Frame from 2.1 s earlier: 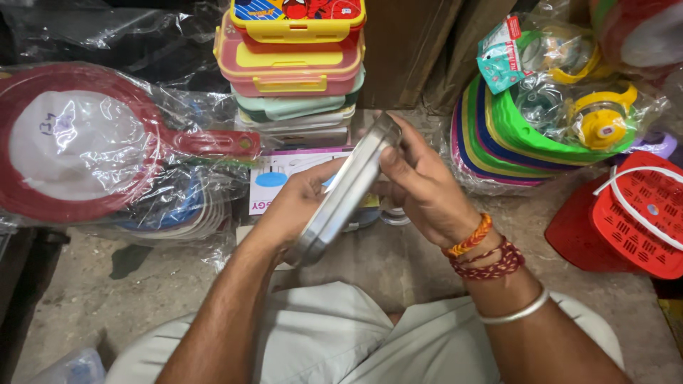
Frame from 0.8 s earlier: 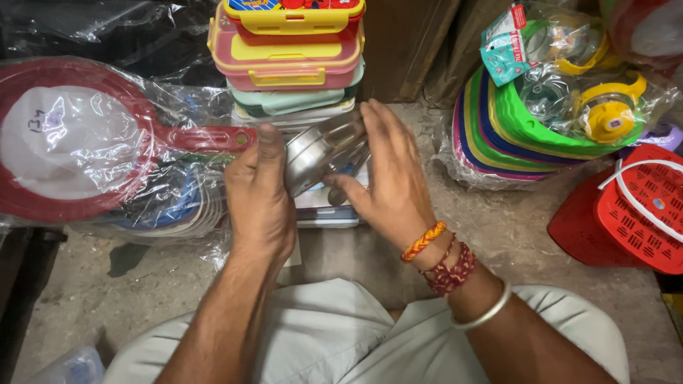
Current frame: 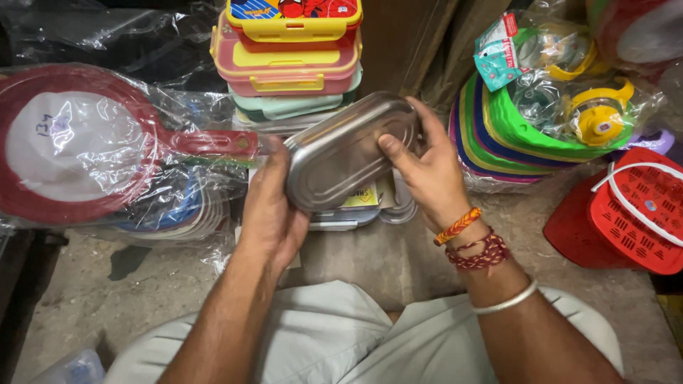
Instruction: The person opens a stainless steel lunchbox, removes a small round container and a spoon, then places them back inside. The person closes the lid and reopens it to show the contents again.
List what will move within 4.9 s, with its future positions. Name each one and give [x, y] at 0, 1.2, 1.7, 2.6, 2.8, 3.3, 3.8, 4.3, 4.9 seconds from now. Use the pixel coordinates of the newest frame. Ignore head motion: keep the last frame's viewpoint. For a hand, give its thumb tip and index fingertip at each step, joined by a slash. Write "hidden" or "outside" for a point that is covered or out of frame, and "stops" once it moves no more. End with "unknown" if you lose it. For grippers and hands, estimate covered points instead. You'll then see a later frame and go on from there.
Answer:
oval stainless steel lunchbox: [350, 153] [349, 149] [346, 135] [342, 140] [347, 157] [347, 163] [337, 168] [334, 167] [327, 171]
small steel spoon: [341, 192] [341, 192] [341, 192] [375, 201] [351, 170] [333, 193] [314, 194] hidden hidden
small round container with mauve lid: hidden hidden hidden hidden hidden hidden [397, 163] [405, 166] [338, 163]
left hand: [271, 139]/[314, 133] [315, 183]/[317, 173] [314, 158]/[294, 132] [338, 179]/[306, 137] [348, 198]/[317, 136] [322, 215]/[312, 146] [304, 215]/[301, 154] [320, 213]/[314, 187] [318, 209]/[306, 196]
right hand: [386, 141]/[407, 101] [427, 112]/[412, 103] [417, 122]/[402, 112] [387, 197]/[383, 189] [395, 170]/[392, 159] [361, 188]/[346, 184] [410, 167]/[403, 150] [399, 183]/[417, 156] [334, 196]/[344, 151]

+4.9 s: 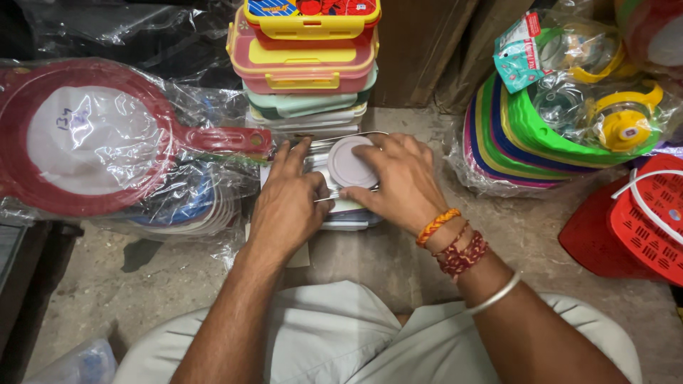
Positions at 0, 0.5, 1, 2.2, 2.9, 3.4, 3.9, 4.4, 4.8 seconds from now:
oval stainless steel lunchbox: [344, 171] [353, 171] [351, 169] [355, 189] [355, 189] [353, 181] [350, 177] [368, 177] [369, 174]
oval mauve plastic lid: [414, 202] [414, 202] [410, 179] [365, 160] [367, 156] [358, 171] [351, 176] [371, 178] [373, 177]
left hand: [330, 208]/[319, 194] [325, 209]/[318, 196] [324, 209]/[318, 198] [279, 139]/[305, 141] [312, 154]/[318, 142] [314, 175]/[284, 162] [307, 177]/[282, 183] [337, 177]/[303, 176] [339, 170]/[315, 147]
right hand: [347, 195]/[358, 151] [427, 145]/[426, 137] [405, 207]/[424, 184] [429, 152]/[423, 136] [422, 145]/[435, 120] [423, 149]/[428, 128] [405, 162]/[412, 142] [420, 152]/[423, 135] [421, 145]/[423, 129]

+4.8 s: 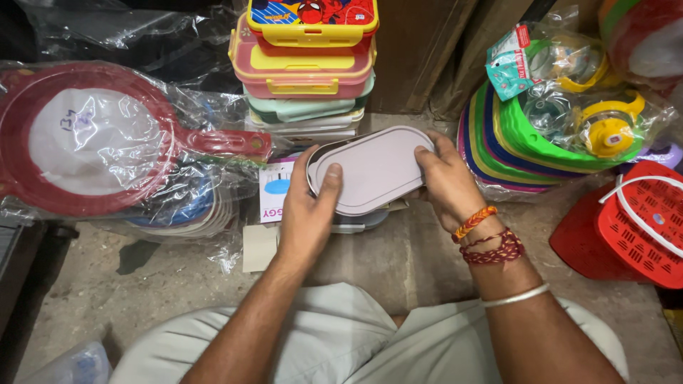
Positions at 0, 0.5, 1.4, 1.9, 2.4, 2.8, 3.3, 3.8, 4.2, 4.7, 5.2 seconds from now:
oval stainless steel lunchbox: [367, 173] [380, 170] [378, 168] [380, 170] [383, 170] [373, 167] [377, 165] [375, 168] [375, 169] [369, 169] [365, 167]
oval mauve plastic lid: [372, 171] [385, 167] [383, 165] [386, 167] [387, 166] [373, 163] [377, 162] [375, 164] [375, 166] [368, 164] [361, 162]
left hand: [338, 170]/[315, 147] [388, 218]/[329, 147] [383, 216]/[325, 147] [374, 210]/[330, 147] [362, 185]/[338, 160] [334, 174]/[327, 150] [339, 173]/[328, 145] [340, 178]/[327, 142] [345, 182]/[332, 147] [332, 167]/[323, 142] [319, 159]/[315, 143]
right hand: [418, 148]/[419, 132] [433, 141]/[427, 135] [437, 141]/[429, 132] [447, 133]/[429, 121] [452, 132]/[437, 121] [434, 136]/[423, 123] [439, 136]/[422, 122] [440, 136]/[422, 124] [440, 135]/[426, 125] [431, 135]/[417, 123] [427, 134]/[413, 113]

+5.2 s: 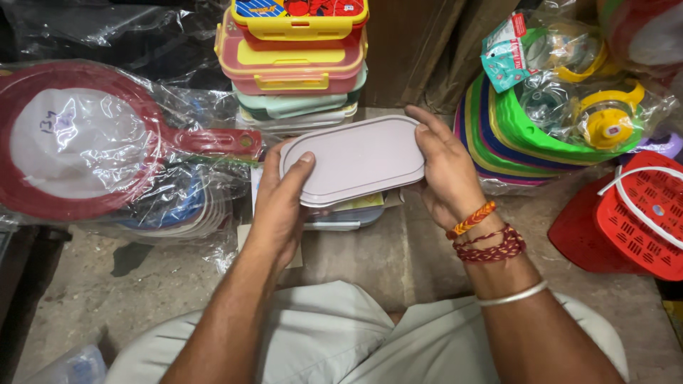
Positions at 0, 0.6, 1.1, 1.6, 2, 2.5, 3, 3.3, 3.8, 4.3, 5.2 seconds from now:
oval stainless steel lunchbox: [354, 166] [351, 158] [336, 180] [320, 169] [317, 164] [319, 168] [323, 167] [330, 178] [344, 168] [348, 164] [355, 174]
oval mauve plastic lid: [353, 160] [352, 155] [337, 171] [321, 160] [316, 156] [318, 161] [326, 159] [332, 167] [346, 159] [350, 155] [355, 171]
left hand: [309, 158]/[305, 142] [313, 165]/[311, 126] [298, 154]/[323, 144] [247, 151]/[317, 135] [282, 156]/[326, 141] [248, 147]/[314, 129] [260, 149]/[339, 142] [300, 145]/[323, 137] [296, 155]/[294, 131] [259, 140]/[312, 128] [285, 156]/[300, 149]
right hand: [419, 129]/[404, 108] [419, 135]/[407, 113] [353, 220]/[355, 145] [325, 219]/[337, 144] [314, 212]/[332, 139] [321, 214]/[333, 143] [331, 214]/[338, 144] [346, 221]/[342, 148] [382, 163]/[396, 124] [411, 142]/[390, 135] [409, 147]/[397, 129]

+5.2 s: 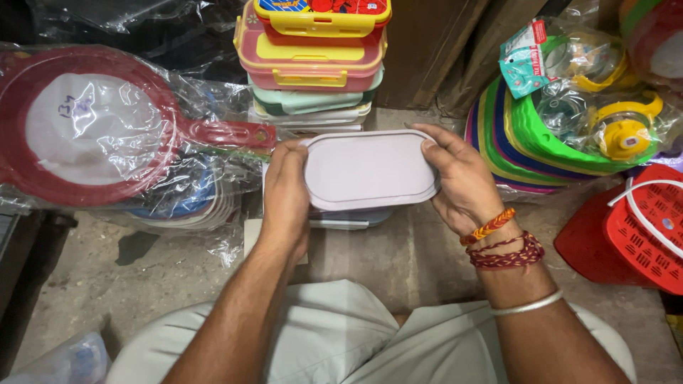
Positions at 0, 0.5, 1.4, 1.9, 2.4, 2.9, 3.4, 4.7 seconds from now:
oval stainless steel lunchbox: [369, 172] [372, 173] [379, 180] [371, 188] [363, 178] [380, 183] [367, 174] [368, 171]
oval mauve plastic lid: [369, 169] [372, 170] [379, 176] [373, 185] [363, 174] [377, 161] [365, 157] [367, 154]
left hand: [299, 151]/[314, 144] [302, 146]/[318, 143] [311, 156]/[329, 155] [317, 152]/[333, 156] [316, 143]/[329, 157] [380, 223]/[379, 165] [344, 199]/[341, 152] [351, 199]/[342, 150]
right hand: [424, 147]/[413, 129] [429, 135]/[411, 124] [432, 127]/[416, 136] [417, 134]/[409, 138] [426, 129]/[395, 144] [433, 141]/[409, 142] [396, 187]/[404, 126] [393, 187]/[395, 143]

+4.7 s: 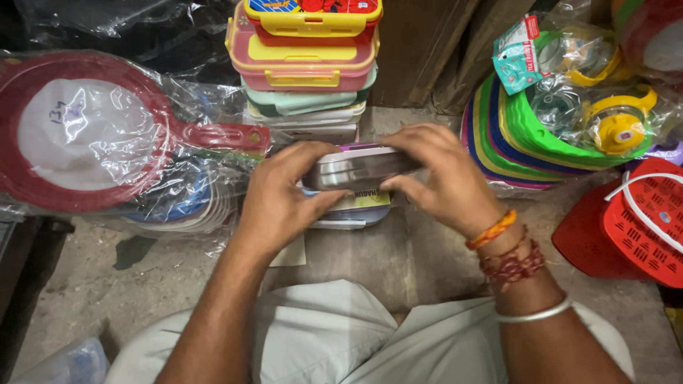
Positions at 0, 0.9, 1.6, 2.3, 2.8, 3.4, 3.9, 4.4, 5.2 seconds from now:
oval stainless steel lunchbox: [361, 171] [346, 173] [344, 172] [343, 162] [353, 166] [359, 165] [361, 164] [362, 161] [367, 147]
oval mauve plastic lid: [359, 154] [346, 159] [343, 155] [345, 147] [352, 149] [358, 148] [358, 145] [362, 143] [367, 127]
left hand: [344, 198]/[334, 150] [349, 196]/[347, 151] [341, 166]/[345, 154] [352, 173]/[343, 140] [350, 189]/[348, 136] [356, 181]/[352, 141] [337, 185]/[341, 137] [345, 183]/[332, 123] [349, 185]/[345, 137]
right hand: [386, 186]/[387, 141] [360, 191]/[358, 149] [353, 191]/[357, 146] [364, 180]/[367, 142] [365, 186]/[360, 139] [368, 178]/[365, 140] [368, 189]/[369, 136] [399, 175]/[396, 127] [398, 142]/[424, 83]

